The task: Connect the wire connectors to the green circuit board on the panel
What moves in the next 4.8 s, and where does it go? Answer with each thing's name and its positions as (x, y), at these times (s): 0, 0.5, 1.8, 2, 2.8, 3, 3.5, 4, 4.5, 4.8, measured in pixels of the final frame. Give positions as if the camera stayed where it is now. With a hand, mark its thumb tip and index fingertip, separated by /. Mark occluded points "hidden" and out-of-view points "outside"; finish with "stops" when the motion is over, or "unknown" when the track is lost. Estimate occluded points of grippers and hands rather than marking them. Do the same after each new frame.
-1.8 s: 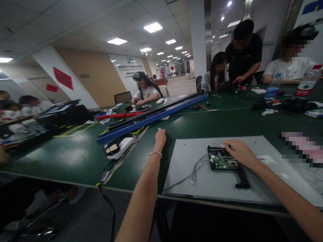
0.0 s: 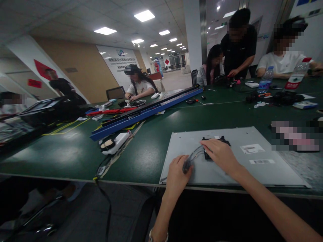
long white tape strip: (198, 149) (190, 155) stops
smartphone with pink screen: (294, 136) (294, 136) (294, 136) (294, 136) (294, 136) (294, 136) (294, 136) (284, 128) (285, 122) (287, 118)
gray wire bundle with connectors: (189, 161) (187, 164) (196, 152) stops
left hand: (190, 168)/(190, 157) (189, 165)/(190, 156) (195, 157)/(193, 150) (194, 156)/(192, 149) (194, 155)/(194, 145) (194, 155)/(195, 147) (191, 154)/(192, 147) stops
right hand: (206, 148)/(200, 145) (200, 163)/(195, 163) (200, 193)/(197, 168) (205, 191)/(200, 171) (219, 163)/(212, 154) (231, 151)/(226, 143) (263, 146)/(262, 139) (277, 131)/(298, 122) (280, 127)/(298, 116) (282, 126)/(300, 115)

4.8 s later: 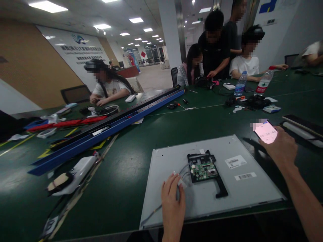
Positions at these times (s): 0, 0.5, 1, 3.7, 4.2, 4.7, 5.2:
smartphone with pink screen: (265, 132) (266, 131) (267, 129) (272, 157) stops
left hand: (180, 186)/(181, 178) (180, 186)/(182, 178) (180, 186)/(182, 179) (239, 237)/(239, 227) (182, 188)/(182, 179) (184, 190)/(180, 176) (173, 202)/(164, 196)

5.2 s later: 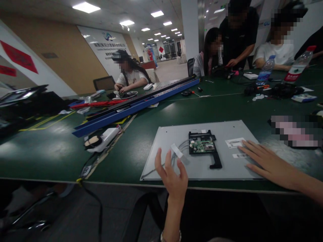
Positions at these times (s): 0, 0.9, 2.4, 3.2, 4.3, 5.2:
gray metal display panel: (206, 151) (156, 146) stops
green circuit board in black bracket: (202, 145) (154, 141) (148, 136) stops
long white tape strip: (177, 151) (177, 151) hidden (145, 119) (142, 123) (142, 123)
gray wire bundle with connectors: (174, 157) (125, 152) (111, 162) stops
left hand: (178, 160)/(171, 150) (174, 160)/(171, 149) (138, 147)/(138, 142) (147, 123)/(147, 124) (131, 131)/(129, 136) (129, 134)/(130, 138)
right hand: (249, 167)/(240, 148) (179, 163)/(177, 148) (185, 160)/(178, 150) (183, 160)/(177, 150) (187, 148)/(182, 141) (232, 117)/(231, 122)

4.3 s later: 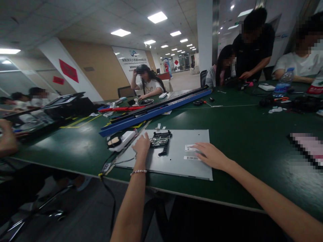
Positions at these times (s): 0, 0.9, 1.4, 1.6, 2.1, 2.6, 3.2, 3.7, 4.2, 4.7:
gray metal display panel: (168, 152) (168, 152) (168, 152) (168, 152) (168, 152) (168, 152) (168, 152) (172, 152) (184, 155) (194, 158)
green circuit board in black bracket: (160, 140) (160, 140) (160, 140) (160, 140) (160, 140) (160, 140) (160, 140) (163, 141) (172, 142) (180, 144)
gray wire bundle with connectors: (127, 160) (127, 160) (127, 160) (127, 160) (127, 160) (127, 160) (127, 160) (127, 160) (150, 154) (159, 157)
right hand: (198, 154)/(193, 147) (246, 128)/(244, 132) (247, 129)/(253, 136) (239, 129)/(243, 130) (238, 128)/(234, 123) (232, 130)/(229, 126) (206, 147)/(202, 137) (203, 157)/(198, 146) (218, 160)/(212, 149) (237, 140)/(234, 135)

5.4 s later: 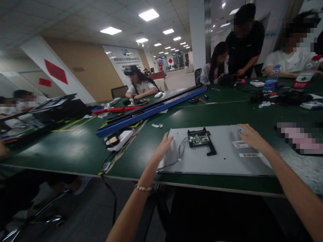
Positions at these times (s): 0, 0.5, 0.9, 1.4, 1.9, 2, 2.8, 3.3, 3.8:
gray metal display panel: (212, 150) (221, 147) stops
green circuit board in black bracket: (199, 139) (204, 138) (204, 138) (205, 137) (210, 138) (212, 139) (217, 142) stops
gray wire bundle with connectors: (180, 151) (196, 143) stops
left hand: (172, 137)/(169, 132) (184, 140)/(178, 134) unknown
right hand: (239, 133)/(237, 125) (237, 133)/(231, 127) (242, 135)/(241, 140) (213, 140)/(210, 123) (218, 145)/(211, 126) (220, 146)/(213, 126) (224, 129)/(219, 121) (223, 131)/(219, 123) (224, 133)/(220, 125)

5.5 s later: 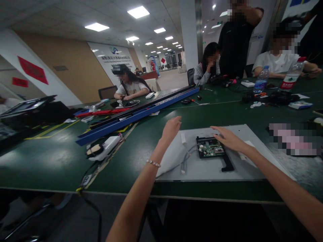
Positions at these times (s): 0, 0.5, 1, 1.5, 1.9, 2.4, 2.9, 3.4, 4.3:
short white tape strip: (180, 122) (204, 128) (206, 131) (208, 132) hidden hidden hidden hidden hidden
left hand: (175, 124)/(177, 119) (199, 132)/(203, 127) (202, 133)/(207, 124) (202, 135)/(206, 126) (211, 155)/(211, 138) (208, 159)/(210, 137) (209, 156)/(209, 135) (181, 134)/(183, 129) (184, 137)/(185, 137)
right hand: (215, 136)/(210, 128) (206, 135)/(202, 129) (207, 134)/(205, 134) (214, 131)/(211, 132) (215, 136)/(212, 137) (214, 137)/(211, 138) (213, 137)/(210, 138) (215, 134)/(211, 136) (206, 138)/(201, 136)

